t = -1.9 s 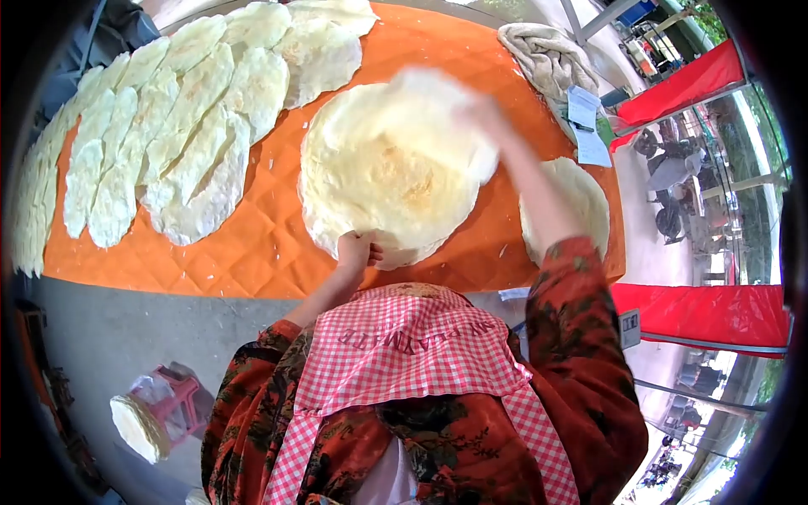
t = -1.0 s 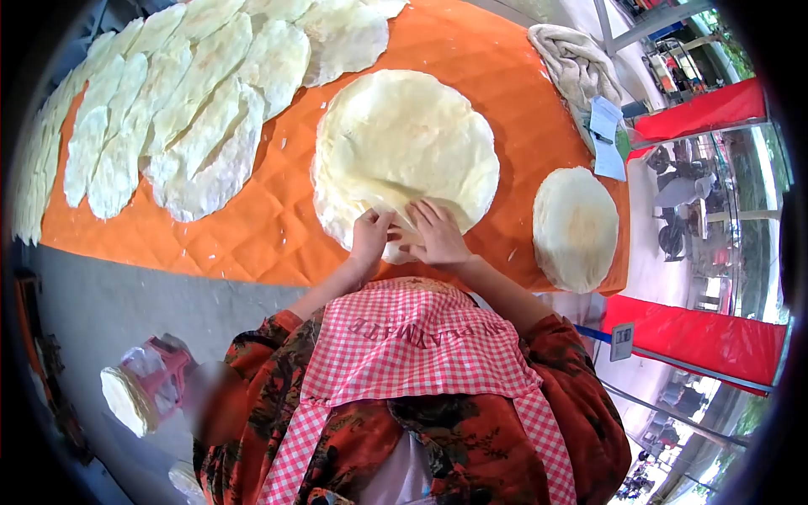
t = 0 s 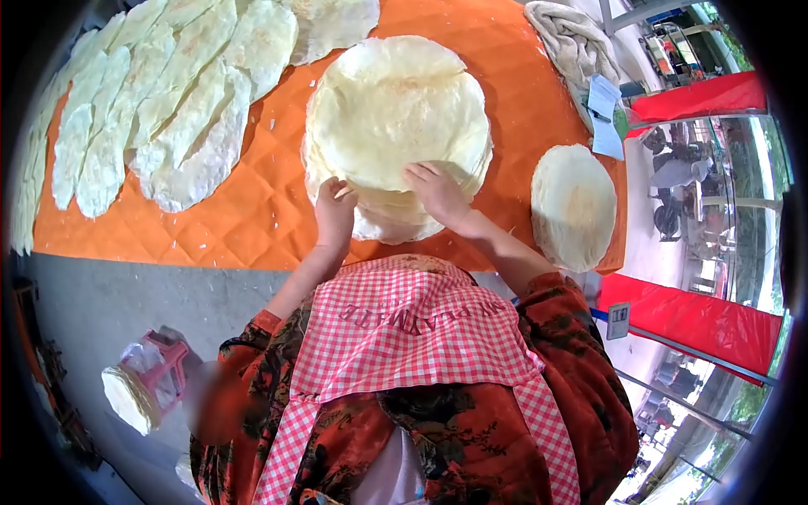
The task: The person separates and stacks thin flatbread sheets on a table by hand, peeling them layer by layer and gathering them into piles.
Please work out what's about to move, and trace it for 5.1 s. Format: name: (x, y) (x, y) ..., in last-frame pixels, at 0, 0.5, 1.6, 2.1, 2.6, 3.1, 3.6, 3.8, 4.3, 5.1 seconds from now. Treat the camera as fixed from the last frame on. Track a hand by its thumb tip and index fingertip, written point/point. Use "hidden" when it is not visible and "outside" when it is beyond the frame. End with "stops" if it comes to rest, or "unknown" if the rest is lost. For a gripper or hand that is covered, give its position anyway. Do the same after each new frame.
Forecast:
batch of thin round flatbreads: (399, 116) (401, 123) (404, 131) (406, 132) (405, 128) (405, 96) (404, 129) (406, 129) (421, 47) (407, 132)
left hand: (351, 192)/(337, 179) (357, 192)/(337, 175) (394, 220)/(390, 211) (402, 213)/(402, 204) (410, 218)/(398, 193) (367, 199)/(360, 204) (373, 192)/(375, 199) (376, 190)/(380, 186) (350, 201)/(344, 191) (375, 199)/(380, 191)
right hand: (420, 186)/(409, 172) (414, 187)/(408, 167) (432, 175)/(420, 166) (428, 186)/(420, 170) (437, 159)/(434, 156) (441, 147)/(430, 141) (430, 190)/(423, 177) (423, 201)/(421, 176) (484, 96)/(468, 82) (415, 208)/(417, 186)

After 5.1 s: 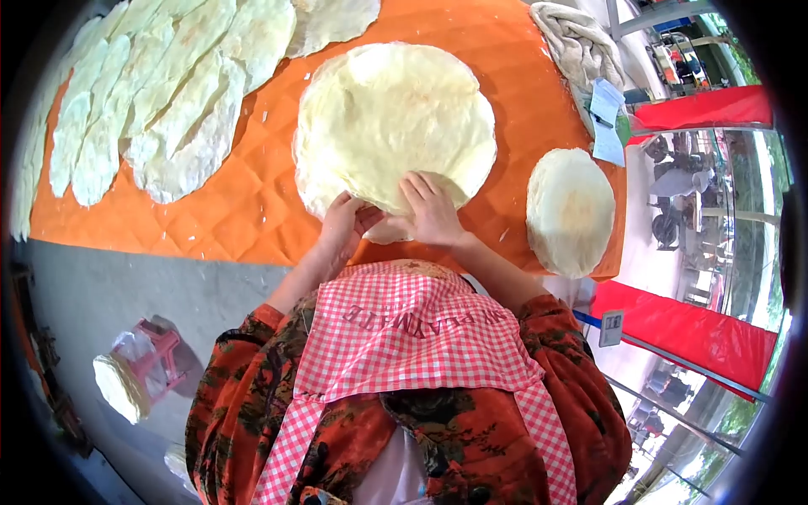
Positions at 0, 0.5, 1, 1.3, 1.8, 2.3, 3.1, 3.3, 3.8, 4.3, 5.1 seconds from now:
batch of thin round flatbreads: (399, 129) (433, 79) (390, 120) (390, 126) (402, 46) (422, 139) (394, 136) (397, 144) (400, 147) (539, 165) (583, 224)
left hand: (364, 197)/(369, 188) (336, 198)/(322, 185) (339, 195)/(335, 187) (350, 191)/(351, 180) (336, 168)/(343, 156) (327, 183)/(324, 176) (292, 176)/(332, 159) (335, 179)/(339, 168) (335, 184)/(344, 177) (454, 164)/(449, 147) (545, 215)/(537, 204)
right hand: (404, 207)/(407, 185) (461, 125)/(446, 112) (413, 186)/(406, 179) (392, 212)/(395, 179) (493, 9)/outside (486, 101)/(479, 89) (469, 159)/(461, 147) (476, 167)/(461, 162) (471, 148)/(466, 134) (603, 190)/(609, 161) (608, 254)/(610, 244)

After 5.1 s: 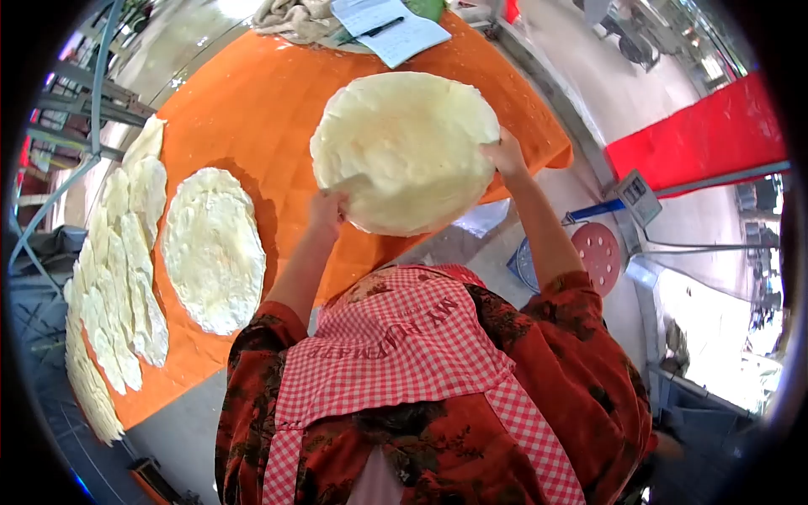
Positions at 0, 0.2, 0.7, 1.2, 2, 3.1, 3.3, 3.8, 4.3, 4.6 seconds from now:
batch of thin round flatbreads: (405, 151) (400, 149) (334, 173) stops
batch of thin round flatbreads: (213, 250) (213, 250) (213, 250) (212, 260) (205, 250) (208, 259) (203, 254) (202, 239) (212, 244) (199, 249)
left hand: (344, 193)/(338, 187) (343, 199)/(324, 189) (254, 308)/(250, 305) (219, 338)/(219, 326) (240, 315)/(239, 308) (223, 319)/(223, 308) (200, 319)/(203, 310) (205, 316)/(207, 309) (197, 309)/(205, 298) (187, 303)/(196, 290)
right hand: (477, 148)/(476, 133) (486, 155)/(494, 134) (257, 270)/(249, 245) (243, 315)/(216, 302) (103, 202)/(103, 203) (226, 307)/(215, 298) (195, 262)/(199, 255) (203, 261)/(196, 262) (176, 220)/(172, 220) (91, 193)/(92, 187)

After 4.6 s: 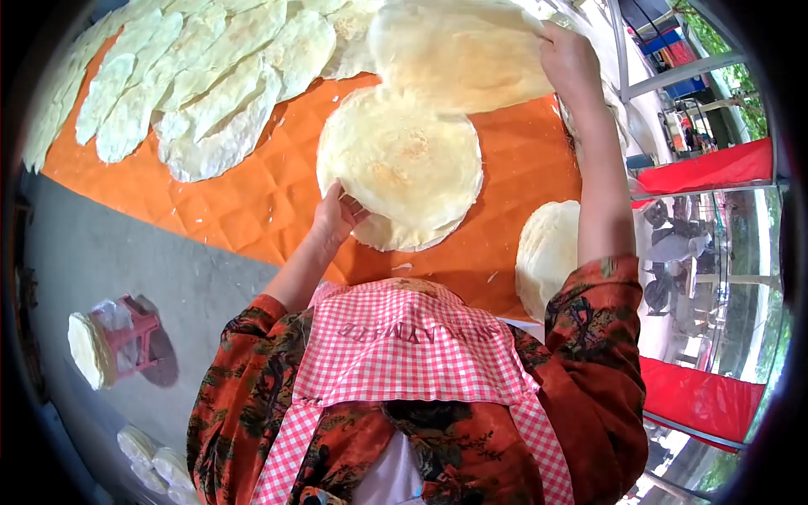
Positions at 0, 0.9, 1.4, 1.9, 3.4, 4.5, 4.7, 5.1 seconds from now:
left hand: (336, 181)/(355, 181) (342, 177)/(352, 176) (355, 189)/(356, 187) (354, 188)/(360, 187) (330, 180)/(321, 171) (336, 186)/(352, 190) (347, 193)/(354, 192) (326, 192)/(318, 181)
right hand: (538, 45)/(530, 36) (364, 195)/(373, 176) (433, 144)/(432, 145) (387, 183)/(384, 179) (412, 210)/(405, 202) (371, 224)/(378, 204) (425, 166)/(419, 165) (403, 185)/(396, 180)

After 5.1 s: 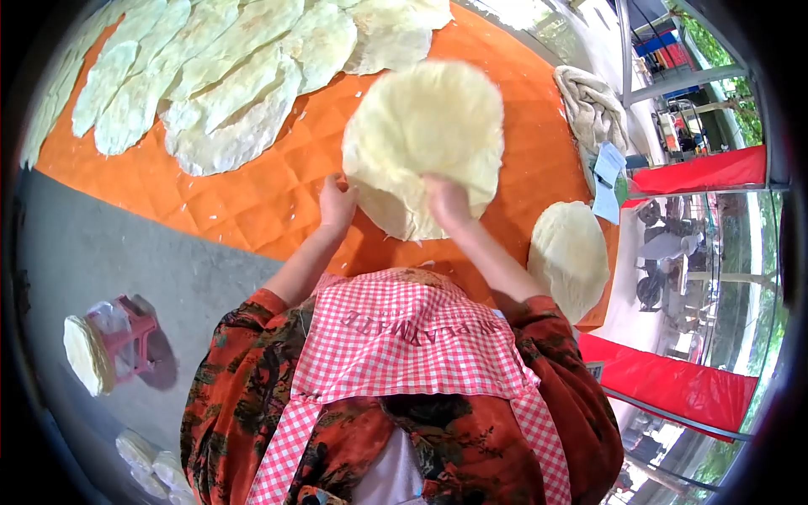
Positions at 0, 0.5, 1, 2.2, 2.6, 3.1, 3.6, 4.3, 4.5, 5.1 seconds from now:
batch of thin round flatbreads: (423, 149) (425, 157) (426, 159) (421, 161) (424, 156) (428, 162) (439, 161) (450, 139) (424, 173) (434, 174)
left hand: (352, 189)/(342, 177) (349, 169)/(369, 173) (373, 198)/(369, 181) (369, 192)/(366, 187) (364, 194)/(367, 185) (378, 200)/(372, 180) (382, 202)/(375, 181) (344, 168)/(344, 159) (356, 184)/(350, 180) (360, 178)/(352, 179)
right hand: (434, 185)/(426, 179) (428, 191)/(424, 185) (440, 185)/(432, 177) (499, 116)/(491, 112) (403, 214)/(407, 206) (491, 139)/(503, 131) (456, 215)/(471, 172) (529, 117)/(518, 103) (492, 162)/(484, 167) (486, 196)/(475, 194)

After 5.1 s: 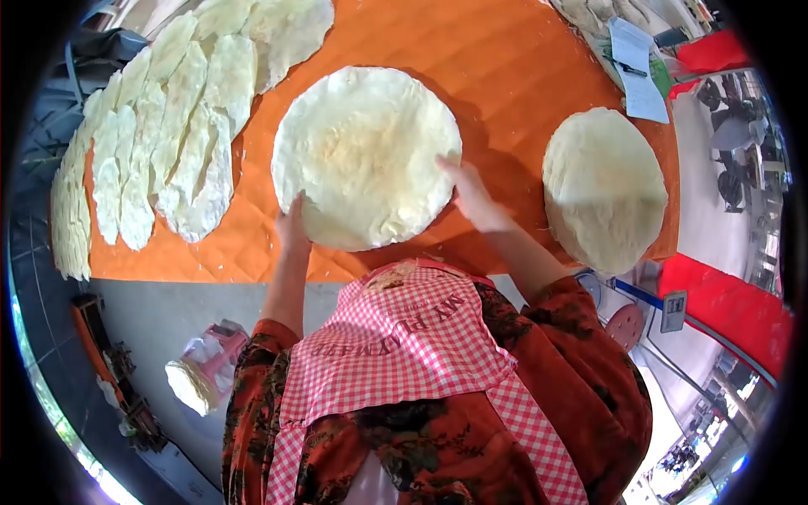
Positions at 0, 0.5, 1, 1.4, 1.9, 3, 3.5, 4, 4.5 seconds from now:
batch of thin round flatbreads: (366, 158) (362, 159) (485, 178) (643, 199) (610, 193) (587, 178) stops
single thin round flatbread: (107, 199) (107, 199) (107, 199) (107, 199) (107, 199) (107, 199) (107, 199) (102, 208) (102, 157)
left hand: (301, 194)/(302, 193) (271, 180)/(289, 175) (377, 161)/(380, 124) (606, 189)/(605, 164) (562, 199)/(560, 183) (205, 253)/(197, 253) (136, 269)/(135, 269) (108, 254)/(107, 256) (112, 250)/(110, 252)
right hand: (439, 155)/(435, 153) (425, 177)/(433, 144) (576, 232)/(590, 190) (690, 245)/(690, 227) (646, 236)/(652, 227) (256, 227)/(256, 221) (135, 202)/(138, 201) (107, 179)/(107, 174) (112, 122)/(114, 113)

